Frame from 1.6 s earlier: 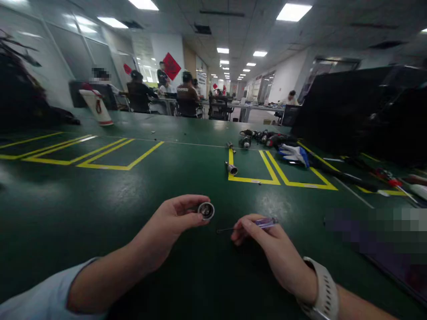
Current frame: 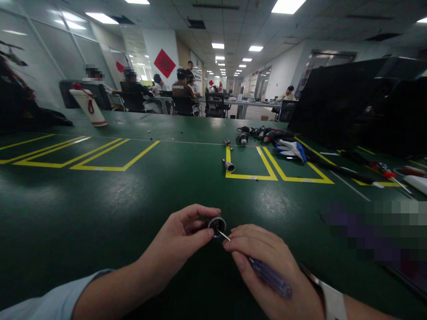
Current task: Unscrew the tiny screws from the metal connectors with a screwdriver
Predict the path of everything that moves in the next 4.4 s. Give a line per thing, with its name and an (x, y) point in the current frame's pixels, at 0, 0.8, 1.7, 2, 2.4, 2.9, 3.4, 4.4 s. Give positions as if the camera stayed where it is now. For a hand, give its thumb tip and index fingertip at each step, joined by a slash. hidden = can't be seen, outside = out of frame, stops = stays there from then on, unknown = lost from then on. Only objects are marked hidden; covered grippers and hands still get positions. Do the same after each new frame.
purple-handled screwdriver: (257, 266) (248, 280) (247, 287) (247, 287) (246, 288) (245, 288) (245, 286) (298, 214)
round metal connector: (217, 228) (215, 232) (216, 235) (215, 235) (214, 235) (213, 234) (213, 234) (183, 188)
left hand: (220, 233)/(221, 214) (214, 236)/(220, 226) (217, 237)/(225, 225) (215, 238)/(222, 227) (212, 236)/(223, 225) (212, 234)/(222, 224) (212, 235)/(221, 224) (185, 188)/(188, 180)
right hand: (240, 257)/(223, 251) (235, 267)/(215, 267) (235, 266)/(218, 269) (233, 268)/(216, 273) (235, 266)/(217, 270) (234, 269)/(217, 270) (233, 267)/(217, 271) (286, 212)/(288, 212)

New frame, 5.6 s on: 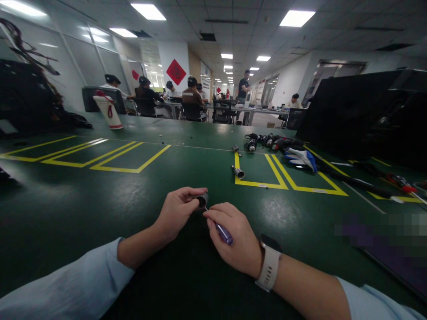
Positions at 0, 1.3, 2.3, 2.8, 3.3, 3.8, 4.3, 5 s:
purple-handled screwdriver: (219, 228) (272, 165) (270, 187) (257, 221) (270, 205) (272, 205) (274, 205) (283, 207)
round metal connector: (202, 201) (235, 162) (258, 172) stops
round metal connector: (238, 172) (238, 172) (238, 172) (238, 172) (241, 173) (239, 185) (249, 201) (236, 192)
left hand: (204, 201)/(207, 193) (238, 167)/(240, 154) (272, 233)/(276, 232) (242, 231)/(251, 229) (239, 181)/(242, 170) (241, 186)/(249, 182) (238, 209)/(258, 202) (239, 197)/(241, 189)
right hand: (210, 224)/(200, 219) (267, 163)/(262, 162) (270, 188)/(263, 185) (257, 224)/(246, 222) (260, 206)/(256, 204) (261, 205)/(257, 203) (264, 207)/(259, 204) (271, 197)/(261, 205)

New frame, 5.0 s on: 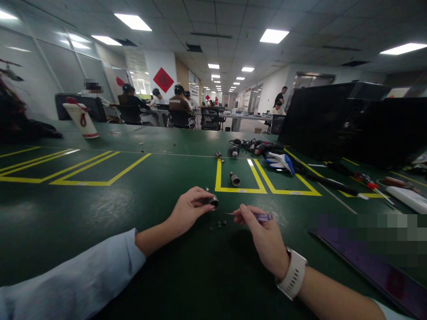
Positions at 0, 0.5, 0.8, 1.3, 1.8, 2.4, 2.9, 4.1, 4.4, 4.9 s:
purple-handled screwdriver: (254, 216) (254, 217) (255, 209) (245, 223) (237, 228) (237, 226) (235, 231) (232, 241) (243, 234) (246, 234)
right hand: (241, 206)/(234, 215) (240, 206)/(237, 221) (244, 200)/(243, 214) (235, 218)/(229, 220) (229, 226)/(222, 222) (230, 226)/(221, 223) (231, 229)/(220, 226) (227, 236)/(216, 234) (229, 228)/(228, 240) (232, 230)/(234, 247)

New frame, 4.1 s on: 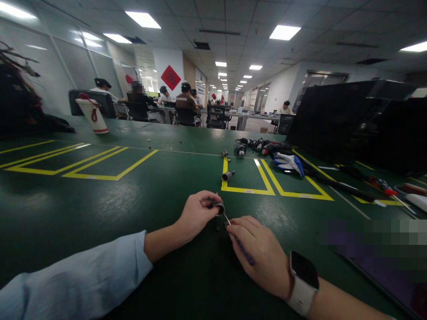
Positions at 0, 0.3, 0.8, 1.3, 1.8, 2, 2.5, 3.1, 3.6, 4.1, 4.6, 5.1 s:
purple-handled screwdriver: (240, 243) (252, 237) (255, 237) (248, 236) (241, 234) (240, 234) (241, 235) (255, 231) (260, 233) (246, 230) (244, 231) (243, 233)
right hand: (235, 238)/(223, 235) (237, 230)/(235, 241) (240, 232)/(242, 250) (238, 232)/(232, 236) (233, 233)/(225, 227) (232, 235)/(224, 230) (233, 236)/(225, 233) (241, 219)/(241, 237) (245, 218)/(244, 241) (236, 227)/(229, 224) (234, 230)/(225, 223) (234, 231)/(225, 226)

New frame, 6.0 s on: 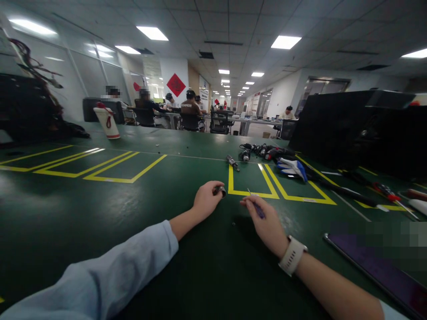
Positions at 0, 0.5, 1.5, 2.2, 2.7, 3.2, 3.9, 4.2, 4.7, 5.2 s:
purple-handled screwdriver: (257, 206) hidden hidden (237, 188) (236, 242) (239, 254) (235, 264) (228, 249) (229, 251) (237, 265)
round metal connector: (232, 162) (232, 162) (230, 164) (217, 183) (205, 220) (205, 228) (202, 242) (200, 245) stops
round metal connector: (220, 190) (231, 181) stops
left hand: (221, 192)/(226, 186) (239, 189)/(244, 180) (230, 177)/(230, 173) (220, 175)/(218, 174) (210, 226)/(213, 210) (210, 234)/(214, 220) (214, 242)/(208, 241) (213, 242)/(209, 244) stops
right hand: (247, 203)/(241, 202) (241, 173)/(242, 172) (237, 164)/(238, 163) (227, 191)/(233, 190) (235, 251)/(228, 253) (224, 264)/(224, 262) (223, 262)/(219, 263) (231, 247)/(228, 250) (229, 248)/(227, 253) (226, 266)/(220, 267)

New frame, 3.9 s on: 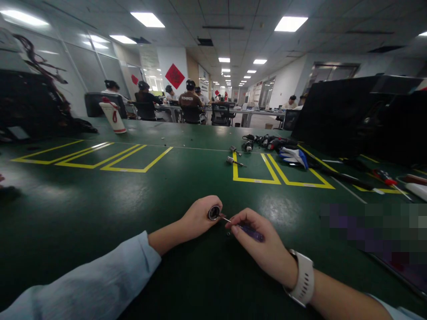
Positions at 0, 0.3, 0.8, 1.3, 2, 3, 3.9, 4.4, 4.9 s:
purple-handled screwdriver: (243, 228) (236, 218) (237, 219) (244, 228) (241, 220) (240, 220) (239, 219) (239, 221) (247, 224)
round metal connector: (214, 212) (213, 215) (214, 215) (215, 216) (215, 214) (217, 222) stops
left hand: (223, 216)/(218, 216) (222, 216)/(219, 218) (221, 216)/(219, 218) (221, 219)/(220, 219) (222, 217)/(219, 217) (225, 226)/(222, 226) stops
right hand: (233, 227)/(229, 228) (239, 216)/(236, 219) (237, 217)/(236, 221) (235, 229)/(230, 230) (237, 217)/(235, 221) (241, 218)/(239, 224) (243, 215)/(242, 219) (241, 217)/(239, 222) (243, 220)/(241, 227)

